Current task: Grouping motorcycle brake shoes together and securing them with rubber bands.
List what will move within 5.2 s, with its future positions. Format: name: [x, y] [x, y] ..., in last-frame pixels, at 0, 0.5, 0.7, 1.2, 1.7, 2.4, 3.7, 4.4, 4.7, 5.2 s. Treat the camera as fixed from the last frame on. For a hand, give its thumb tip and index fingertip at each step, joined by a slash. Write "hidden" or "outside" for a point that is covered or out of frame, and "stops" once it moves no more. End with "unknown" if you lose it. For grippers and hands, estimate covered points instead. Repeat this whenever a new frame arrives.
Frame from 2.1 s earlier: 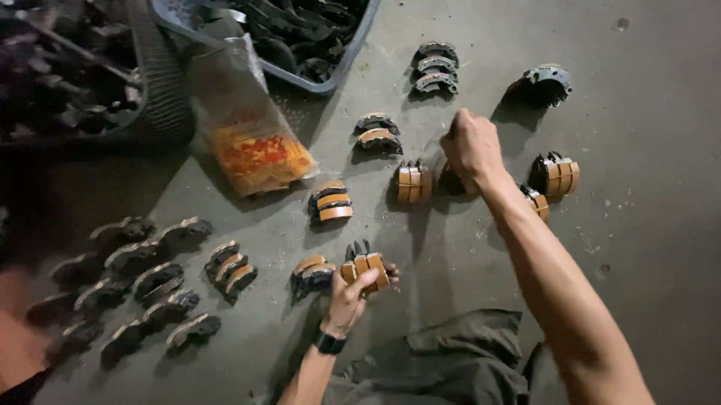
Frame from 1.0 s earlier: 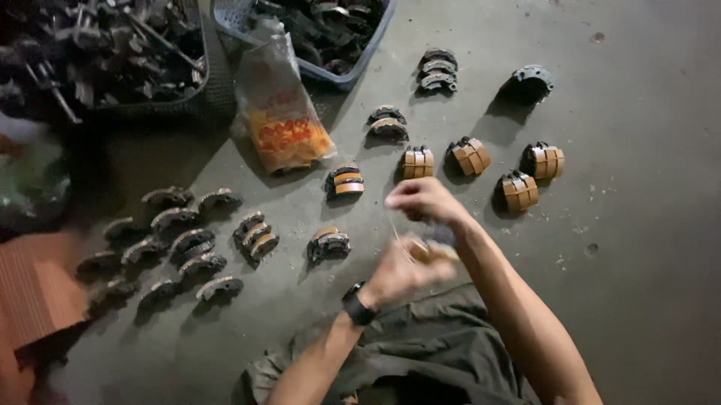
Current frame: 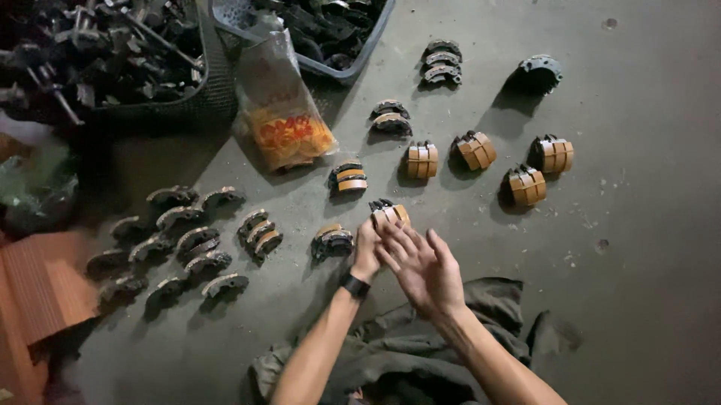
bundle of orange-lined brake shoes: [390, 216] [389, 226] [391, 228] [430, 305] [409, 234] [475, 201] [476, 208] stops
clear plastic bag of rubber bands: [282, 107] [282, 107] [282, 107] [282, 107] [282, 107] [282, 107] [336, 151] [457, 243] [451, 248] [416, 191]
thin yellow rubber band: [390, 225] [413, 236] [394, 237] [428, 288] [410, 237] hidden hidden hidden hidden hidden
left hand: [382, 221]/[393, 216] [397, 235]/[404, 227] [405, 239]/[404, 230] [425, 334]/[439, 325] [393, 229]/[412, 229] [369, 205]/[365, 199] [286, 186]/[284, 182] [398, 254]/[397, 230] [400, 256]/[407, 227] [360, 206]/[361, 191]
right hand: [433, 232]/[396, 222] [418, 287]/[400, 244] [410, 297]/[395, 256] [426, 277]/[423, 269] [440, 233]/[441, 217] [467, 213]/[493, 183] [361, 102]/[360, 89] [405, 263]/[399, 249] [437, 250]/[436, 244] [415, 195]/[398, 187]

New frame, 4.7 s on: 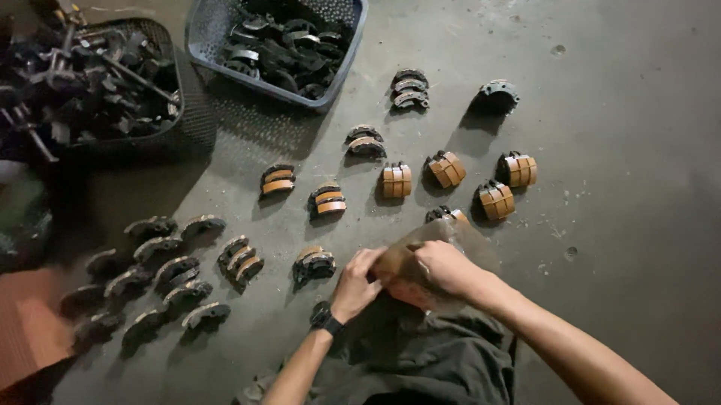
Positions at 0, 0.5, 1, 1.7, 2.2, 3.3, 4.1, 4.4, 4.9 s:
clear plastic bag of rubber bands: [428, 268] [390, 215] [220, 138] [228, 136] stops
bundle of orange-lined brake shoes: [410, 90] [410, 90] [410, 90] [408, 99] [403, 120] [375, 209] [343, 230] [350, 230] [335, 259]
small bunch of yellow rubber bands: hidden hidden [347, 138] [367, 215] stops
left hand: [380, 279]/[384, 250] [336, 233]/[336, 218] [197, 181]/[190, 172] [350, 212]/[348, 201] [362, 212]/[364, 207] [360, 213]/[371, 203] [351, 223]/[360, 216] [346, 222]/[362, 214] [324, 254]/[339, 242]
right hand: [415, 271]/[414, 264] [386, 221]/[368, 214] [360, 127]/[357, 129] [416, 117]/[404, 70] [398, 132]/[413, 113] [397, 192]/[402, 196] [415, 120]/[418, 114] [373, 189]/[367, 179] [395, 216]/[390, 206]

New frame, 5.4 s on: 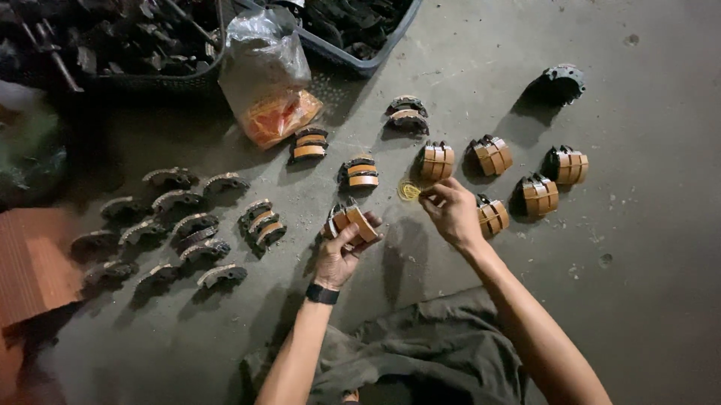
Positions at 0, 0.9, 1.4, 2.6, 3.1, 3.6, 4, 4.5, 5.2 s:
bundle of orange-lined brake shoes: [350, 223] [382, 230] [429, 294] [398, 224] [412, 234] [421, 284] [444, 296] [417, 232] [431, 235]
bundle of orange-lined brake shoes: [407, 115] [407, 115] [407, 115] [407, 115] [407, 115] [407, 115] [407, 115] [407, 115] [391, 117]
thin yellow rubber band: [418, 194] [402, 231] [410, 276] [430, 236] [414, 248] [427, 284] hidden hidden hidden
left hand: [354, 227]/[361, 210] [401, 240]/[400, 229] [431, 324]/[444, 311] [409, 228]/[407, 215] [422, 256]/[424, 242] [414, 291]/[420, 269] [435, 304]/[453, 286] [402, 241]/[414, 233] [395, 224]/[397, 219]
right hand: [423, 200]/[425, 194] [410, 235]/[410, 227] [402, 250]/[402, 245] [499, 244]/[456, 230] [418, 309]/[399, 268] [454, 268]/[453, 260] [428, 264]/[418, 257] [405, 253]/[427, 213] [400, 140]/[391, 116]

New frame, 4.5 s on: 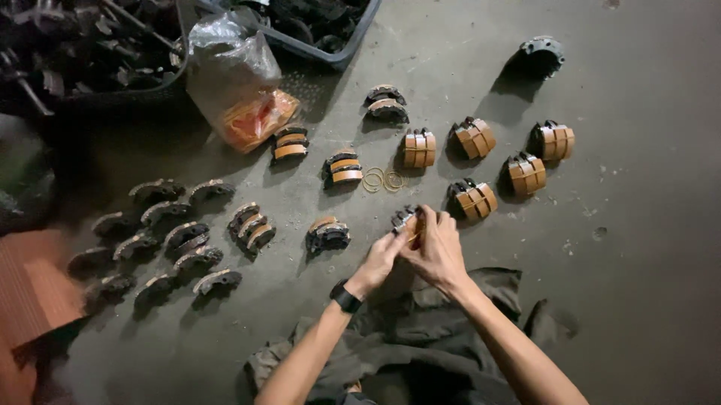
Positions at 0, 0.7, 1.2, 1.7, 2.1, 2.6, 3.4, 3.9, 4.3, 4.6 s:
bundle of orange-lined brake shoes: [385, 105] [377, 106] [385, 99] [352, 230] [334, 229] [329, 225] [370, 220] [387, 261] [350, 202] [357, 220]
thin yellow rubber band: hidden hidden hidden hidden hidden [398, 184] [381, 214] [410, 244] [379, 222] [390, 228]
left hand: [398, 235]/[411, 226] [389, 218]/[391, 213] [394, 217]/[399, 219] [339, 203]/[370, 212] [345, 235]/[358, 223] [300, 219]/[332, 199] [371, 233]/[368, 211] [394, 277]/[406, 265] [365, 193]/[363, 195] [361, 205]/[369, 202]
right hand: [402, 247]/[422, 205] [388, 130]/[377, 106] [391, 104]/[384, 92] [372, 247]/[350, 234] [397, 192]/[395, 184] [408, 188]/[409, 184] [396, 216]/[394, 208] [423, 243]/[421, 237] [388, 240]/[388, 249] [461, 204]/[428, 208]

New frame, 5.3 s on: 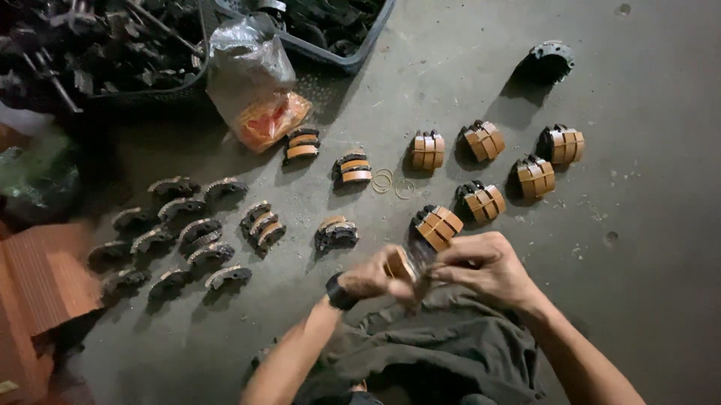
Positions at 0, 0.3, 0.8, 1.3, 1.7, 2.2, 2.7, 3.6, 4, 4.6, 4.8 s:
bundle of orange-lined brake shoes: [406, 270] [443, 294] [440, 114] [458, 103] stops
bundle of orange-lined brake shoes: [354, 169] [354, 169] [354, 169] [353, 178] [360, 179] [370, 201] [349, 223] [350, 223] [377, 206] [366, 216] [375, 215]
thin yellow rubber band: hidden hidden hidden hidden hidden hidden [394, 182] hidden hidden [426, 189] [420, 198]
left hand: [409, 292]/[407, 256] [433, 325]/[456, 312] [387, 201]/[382, 175] [344, 212]/[350, 208] [340, 203]/[336, 196] [366, 196]/[381, 188] [334, 211]/[359, 203] [359, 217]/[370, 200] [388, 211]/[388, 221] [363, 207]/[379, 197] [373, 207]/[385, 200]
right hand: [436, 277]/[435, 266] [420, 291]/[417, 283] [432, 121]/[446, 93] [365, 194]/[346, 160] [368, 189]/[376, 163] [393, 202]/[391, 185] [407, 195]/[401, 181] [400, 202]/[390, 195] [402, 207]/[396, 195] [430, 192]/[428, 175] [415, 204]/[413, 189]

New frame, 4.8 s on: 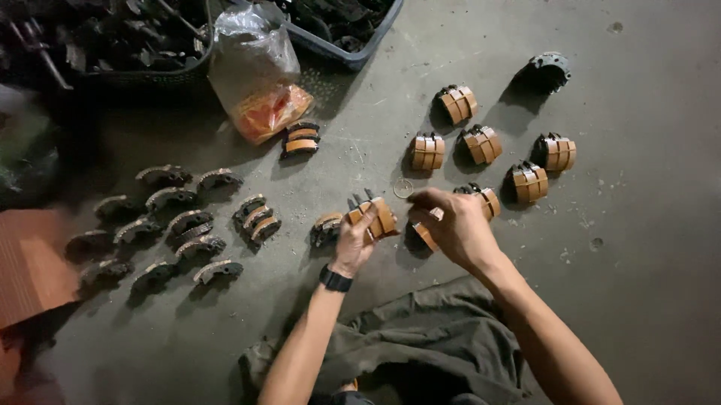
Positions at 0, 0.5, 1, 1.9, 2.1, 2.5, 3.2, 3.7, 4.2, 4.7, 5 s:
clear plastic bag of rubber bands: [258, 77] [258, 77] [258, 77] [258, 77] [258, 77] [258, 77] [258, 77] [258, 77] [266, 83] [273, 90] [264, 82]
bundle of orange-lined brake shoes: [371, 219] [376, 213] [401, 205] [373, 210] [391, 226] [396, 257] [391, 207] [352, 165] stops
thin yellow rubber band: [417, 204] [401, 226] [400, 229] [399, 233] [406, 236] [410, 265] hidden hidden hidden hidden hidden
small bunch of yellow rubber bands: hidden hidden hidden hidden hidden hidden hidden hidden [261, 101] [262, 111] [266, 59]
left hand: [368, 211]/[379, 205] [391, 224]/[395, 219] [414, 213]/[400, 218] [372, 209]/[375, 204] [392, 231]/[399, 226] [408, 265]/[408, 260] [369, 215]/[407, 208] [216, 118]/[194, 118] [229, 121]/[227, 117] [238, 126]/[238, 124] [225, 136]/[224, 130]
right hand: [414, 210]/[413, 194] [421, 225]/[418, 214] [416, 195]/[416, 201] [444, 255]/[430, 242] [418, 286]/[411, 250] [431, 266]/[428, 257] [380, 232]/[390, 183] [334, 152]/[329, 122] [268, 114]/[270, 104] [268, 105]/[276, 107] [281, 73]/[286, 68]

